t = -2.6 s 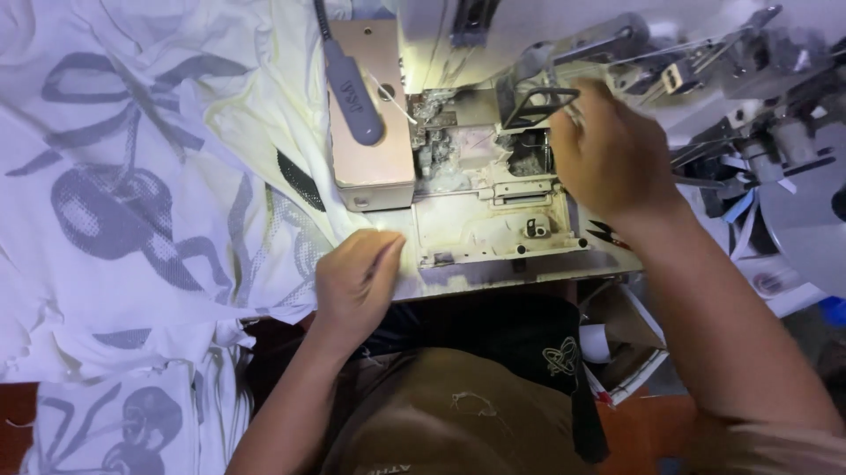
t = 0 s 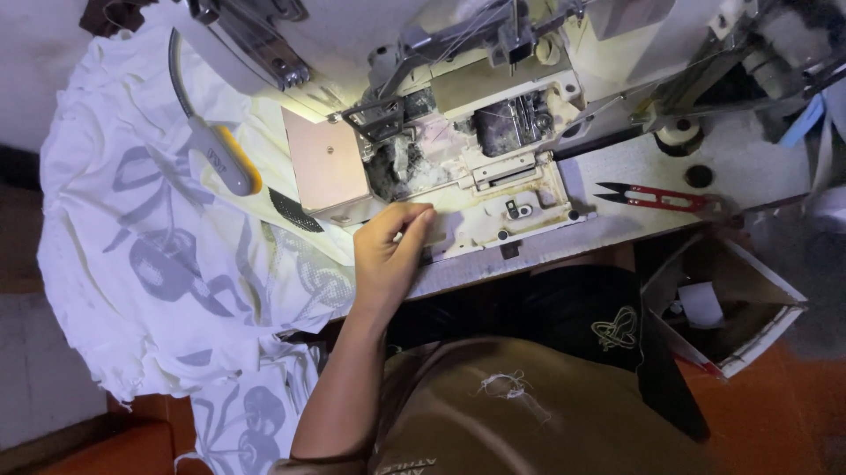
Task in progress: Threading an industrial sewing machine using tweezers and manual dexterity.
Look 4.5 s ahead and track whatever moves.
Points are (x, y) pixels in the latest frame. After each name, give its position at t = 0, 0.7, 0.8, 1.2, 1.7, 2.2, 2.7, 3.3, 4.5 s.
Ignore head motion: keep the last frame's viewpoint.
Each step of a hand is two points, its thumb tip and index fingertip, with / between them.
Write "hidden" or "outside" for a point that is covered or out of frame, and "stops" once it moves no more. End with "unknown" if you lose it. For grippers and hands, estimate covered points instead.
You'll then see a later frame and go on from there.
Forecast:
bent-tip metal tweezers: hidden (459, 306) (455, 309) (464, 290) (469, 259) (422, 218) (414, 219) (483, 254) (450, 208)
left hand: (433, 213)/(434, 209) (413, 220)/(418, 211) (410, 220)/(416, 210) (410, 225)/(416, 215) (393, 240)/(401, 234) (372, 253)/(382, 249) (368, 256)/(378, 249) (417, 206)/(413, 190) (380, 243)/(383, 244)

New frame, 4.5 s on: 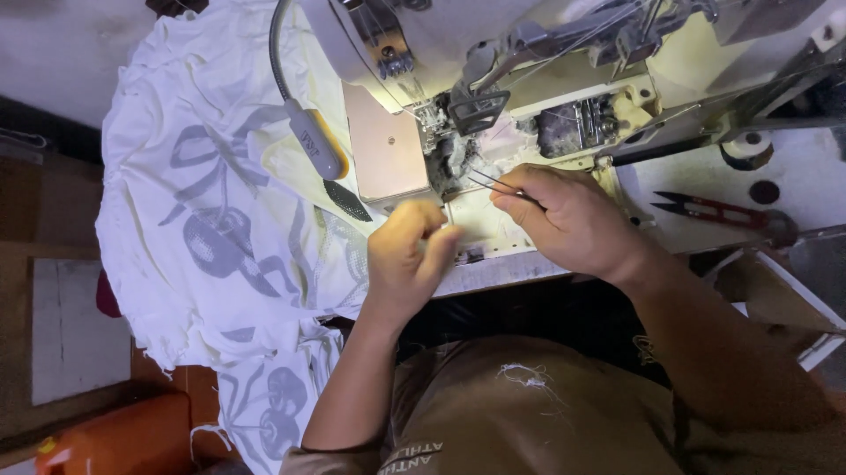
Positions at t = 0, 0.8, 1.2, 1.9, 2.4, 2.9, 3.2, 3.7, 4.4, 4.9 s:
bent-tip metal tweezers: (521, 195) (540, 195) (524, 264) (525, 255) (539, 227) (521, 186) (519, 181) stops
left hand: (451, 224)/(450, 226) (483, 196)/(489, 196) (476, 196)/(483, 194) (481, 198)/(480, 183) (513, 203)/(516, 187) (485, 251)/(479, 231) (479, 250)/(472, 234) (480, 245)/(476, 229) (480, 246)/(476, 230) (457, 219)/(447, 205)
right hand: (501, 195)/(496, 198) (547, 206)/(527, 206) (520, 250)/(499, 253) (515, 239)/(500, 241) (530, 199)/(511, 195) (512, 158)/(497, 154) (511, 154)/(495, 153) (510, 155)/(493, 155) (506, 153)/(489, 154) (503, 156)/(487, 162)

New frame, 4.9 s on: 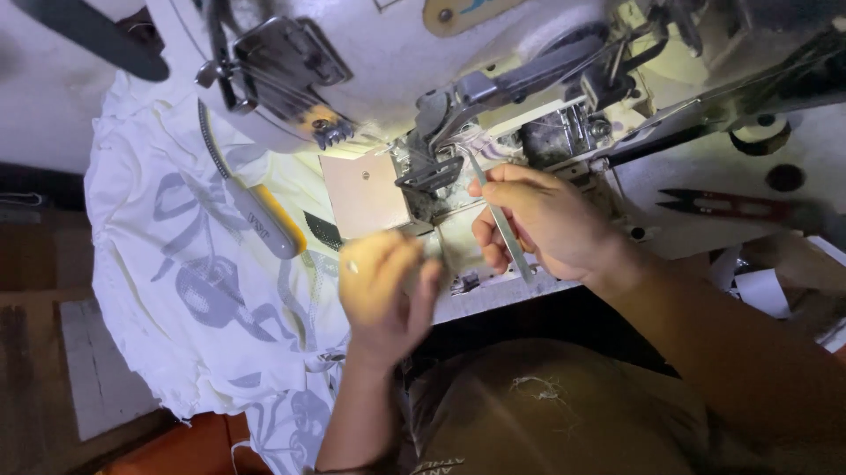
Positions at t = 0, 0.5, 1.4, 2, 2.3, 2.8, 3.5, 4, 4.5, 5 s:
bent-tip metal tweezers: (498, 215) (487, 224) (471, 267) (459, 204) (463, 207) (510, 203) (508, 191) stops
thin white sewing thread: hidden hidden (416, 186) (417, 190) (422, 186) (430, 177) (442, 166) stops
left hand: (439, 266)/(427, 251) (408, 198)/(409, 193) (403, 201)/(410, 195) (404, 201)/(408, 196) (404, 204)/(394, 179) (440, 189)/(398, 172) (450, 183)/(409, 166) (439, 181)/(411, 166) stops
right hand: (482, 188)/(467, 193) (471, 192)/(457, 199) (460, 242)/(440, 242) (487, 206)/(467, 195) (488, 214)/(478, 218) (486, 189)/(488, 213) (493, 178)/(491, 203) (494, 179)/(494, 204) (492, 174)/(489, 198) (493, 179)/(484, 204)

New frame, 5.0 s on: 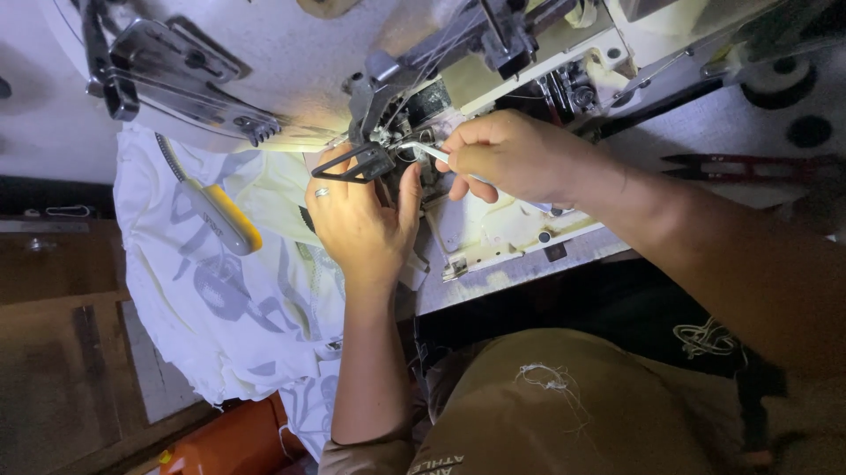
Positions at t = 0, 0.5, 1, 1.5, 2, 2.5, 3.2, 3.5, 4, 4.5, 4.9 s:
bent-tip metal tweezers: (478, 175) (460, 172) (463, 180) (469, 183) (479, 183) stops
right hand: (458, 161)/(453, 188) (460, 171)/(458, 191) (461, 180)/(464, 206) (462, 184)/(473, 209) (465, 174)/(464, 200) stops

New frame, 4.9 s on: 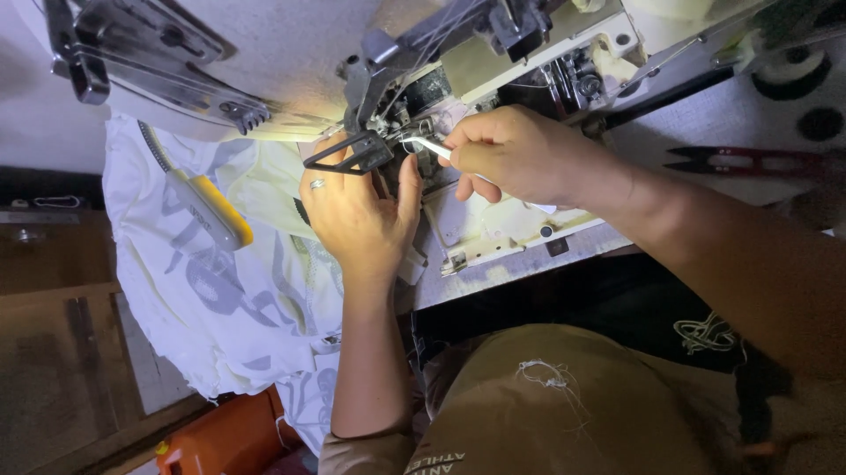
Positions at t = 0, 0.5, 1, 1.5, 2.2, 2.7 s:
bent-tip metal tweezers: (476, 172) (475, 130) hidden hidden hidden hidden
left hand: (408, 154)/(373, 144) (409, 155)/(379, 150) (408, 161)/(374, 167) (409, 159)/(384, 176) (344, 155)/(350, 150) (278, 86)/(291, 92)
right hand: (463, 160)/(466, 190) (497, 135)/(489, 146) (500, 98)/(485, 120) (498, 97)/(480, 123) (491, 66)/(488, 93) (531, 30)/(514, 45)

